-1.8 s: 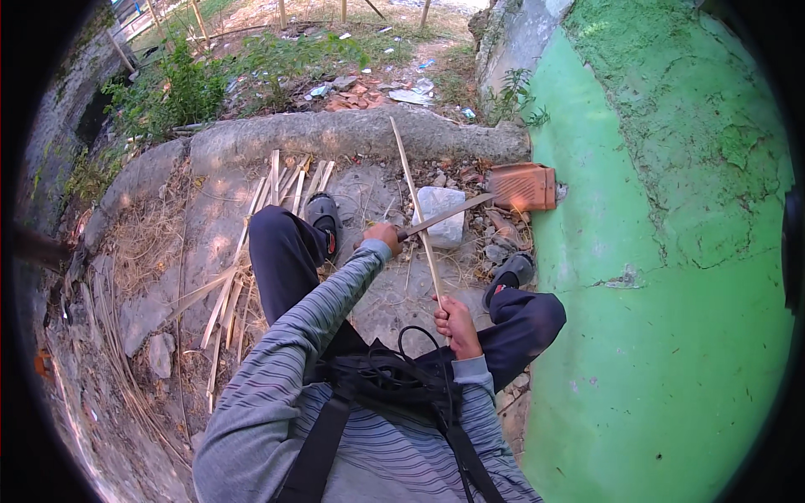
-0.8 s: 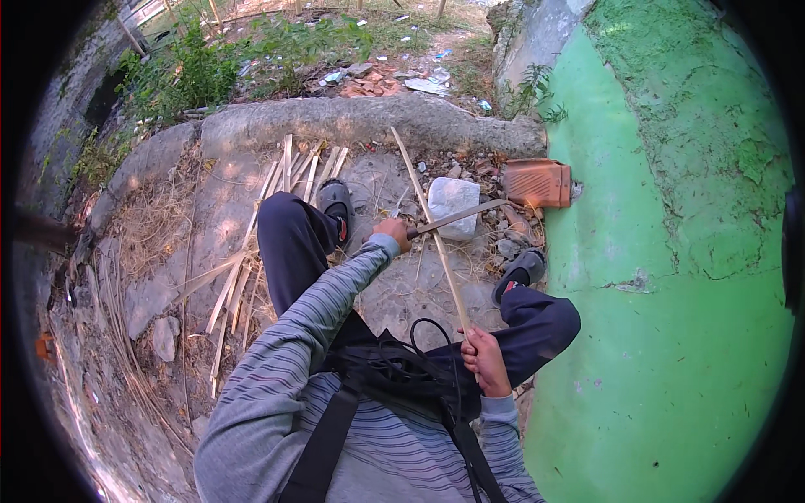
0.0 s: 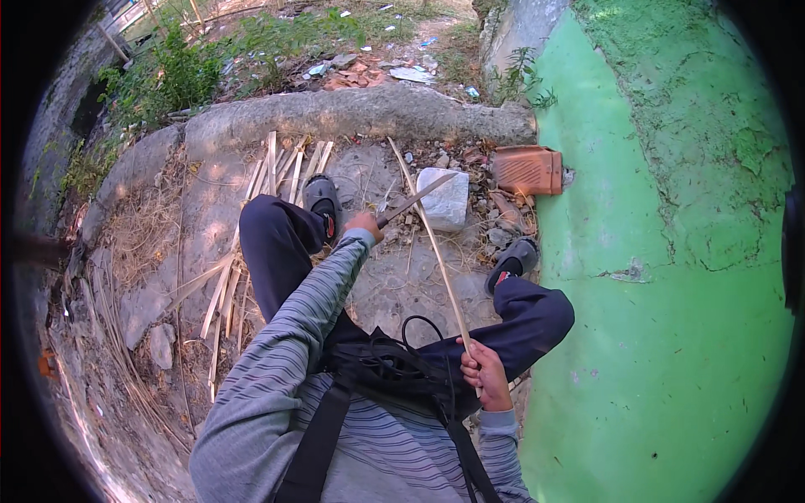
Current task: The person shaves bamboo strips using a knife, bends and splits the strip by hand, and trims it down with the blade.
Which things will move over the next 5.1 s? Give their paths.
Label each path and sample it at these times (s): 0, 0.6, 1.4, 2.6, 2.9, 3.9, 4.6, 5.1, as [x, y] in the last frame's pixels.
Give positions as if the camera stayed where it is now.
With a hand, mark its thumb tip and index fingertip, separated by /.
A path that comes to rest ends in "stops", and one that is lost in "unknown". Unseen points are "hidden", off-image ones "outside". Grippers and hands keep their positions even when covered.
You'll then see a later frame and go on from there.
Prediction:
long knife with dark handle: [413, 200] [447, 236] [443, 220] [414, 183] [406, 184] [409, 160] [393, 137] [378, 116]
long bamboo strip: [435, 248] [436, 255] [433, 243] [429, 235] [440, 243] [454, 237] [499, 240] [462, 167]
left hand: [379, 235]/[372, 228] [396, 260]/[393, 252] [398, 247]/[396, 240] [389, 217]/[380, 210] [375, 217]/[369, 210] [373, 191]/[365, 184] [319, 176]/[309, 173] [350, 167]/[343, 163]
right hand: [471, 346]/[458, 343] [470, 349]/[458, 347] [471, 349]/[459, 348] [484, 354]/[473, 354] [512, 368]/[500, 369] [554, 379]/[541, 382] [582, 399]/[569, 402] [479, 260]/[467, 253]

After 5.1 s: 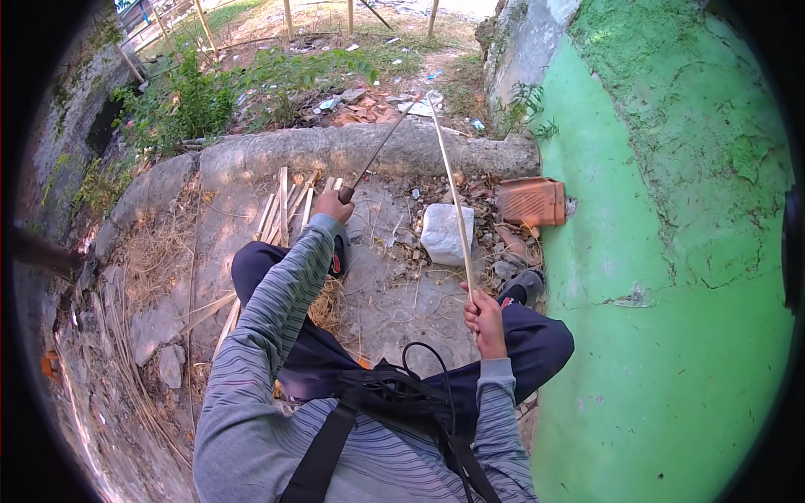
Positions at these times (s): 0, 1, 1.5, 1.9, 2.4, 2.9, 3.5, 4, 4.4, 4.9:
long knife with dark handle: [375, 153] [427, 252] [424, 241] [426, 241] [424, 232] [431, 234] [438, 244] [428, 247] [426, 249] [419, 245]
long bamboo strip: [457, 201] [420, 211] [420, 211] [421, 217] [430, 221] [431, 225] [430, 249] [431, 266] [430, 281] [429, 277]
left hand: [350, 205]/[344, 201] [379, 276]/[377, 271] [380, 273]/[379, 265] [380, 271]/[380, 265] [384, 265]/[380, 257] [384, 265]/[383, 258] [389, 274]/[388, 266] [385, 276]/[383, 267] [388, 282]/[384, 274] [379, 273]/[374, 264]
right hand: [476, 291]/[464, 285] [433, 282]/[425, 282] [433, 285]/[426, 286] [438, 290]/[429, 292] [446, 298]/[437, 299] [453, 309]/[443, 311] [461, 343]/[451, 344] [467, 366]/[456, 366] [477, 378]/[464, 376] [479, 377]/[467, 376]

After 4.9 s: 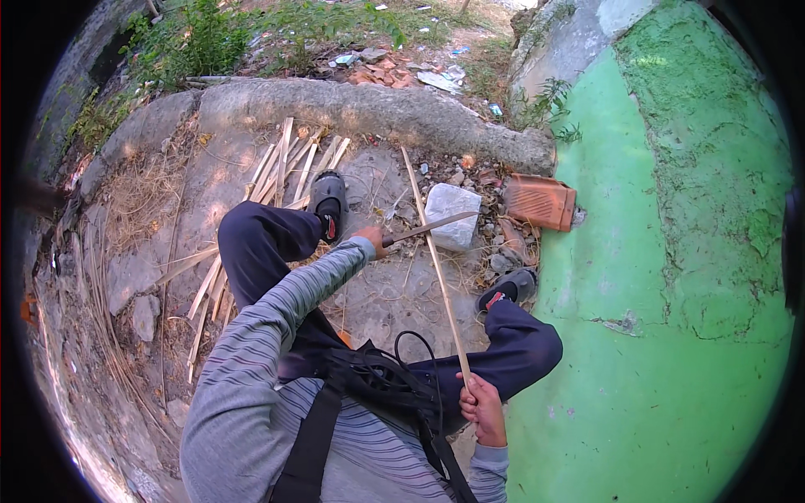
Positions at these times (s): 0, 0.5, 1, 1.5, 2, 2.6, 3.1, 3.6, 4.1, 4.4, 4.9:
long knife with dark handle: [426, 228] [412, 214] [380, 187] [430, 227] [430, 246] [441, 224] [434, 216] [457, 268] [463, 274] [466, 275] [456, 257]
long bamboo strip: [438, 268] [437, 263] [490, 231] [465, 210] [456, 211] [462, 215] [445, 232] [433, 225] [428, 224] stops
left hand: [379, 249]/[376, 239] [374, 242]/[366, 232] [373, 217]/[361, 219] [367, 242]/[367, 233] [373, 250]/[375, 242] [380, 242]/[381, 233] [388, 241]/[383, 234] [401, 286]/[400, 280] [404, 297]/[407, 290] [401, 295]/[404, 287] [396, 283]/[399, 271]
right hand: [471, 379]/[459, 377] [474, 386]/[462, 384] [492, 369]/[481, 363] [446, 279]/[438, 272] [433, 288]/[425, 287] [444, 300]/[436, 303] [466, 333]/[472, 331] [458, 319]/[453, 321] [455, 320]/[447, 320] [452, 316]/[447, 316] [444, 319]/[439, 319]

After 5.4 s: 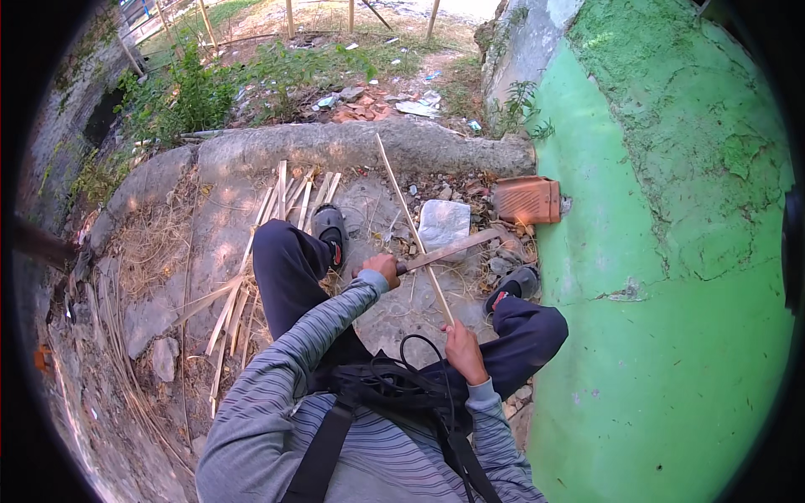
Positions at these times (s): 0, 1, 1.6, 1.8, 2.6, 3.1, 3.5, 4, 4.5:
long knife with dark handle: [443, 251] [412, 186] [348, 116] [319, 103] [354, 121] [411, 191] [420, 209] [432, 195] [439, 192]
long bamboo strip: [416, 235] [428, 247] [418, 233] [404, 249] [480, 198] [440, 208] [432, 194] [439, 161] [426, 148]
left hand: [391, 278]/[389, 269] [370, 222]/[365, 212] [303, 159]/[297, 150] [283, 153]/[276, 145] [312, 169]/[306, 162] [357, 210]/[354, 201] [366, 225]/[364, 218] [375, 218]/[373, 213] [384, 218]/[383, 212]
right hand: [449, 330]/[446, 332] [497, 374]/[492, 375] [530, 383]/[523, 380] [537, 399]/[529, 395] [538, 342]/[529, 341] [457, 281]/[450, 281] [438, 261]/[433, 262] [446, 226]/[440, 225] [434, 222]/[428, 222]

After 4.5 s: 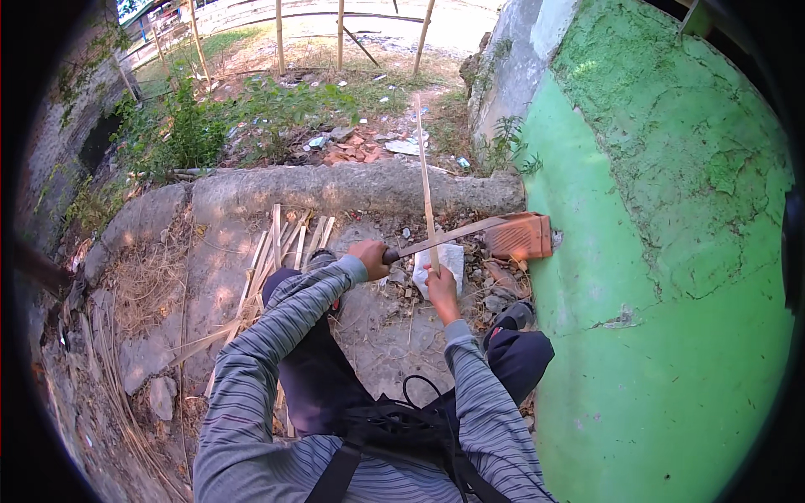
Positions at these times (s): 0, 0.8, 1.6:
long knife with dark handle: [440, 239] [427, 263] [437, 304]
long bamboo strip: [426, 195] [424, 261] [432, 268]
left hand: [387, 266]/[385, 260] [376, 287]/[373, 281] [381, 327]/[379, 319]
right hand: [435, 268]/[430, 268] [429, 332]/[421, 324] [432, 346]/[429, 336]

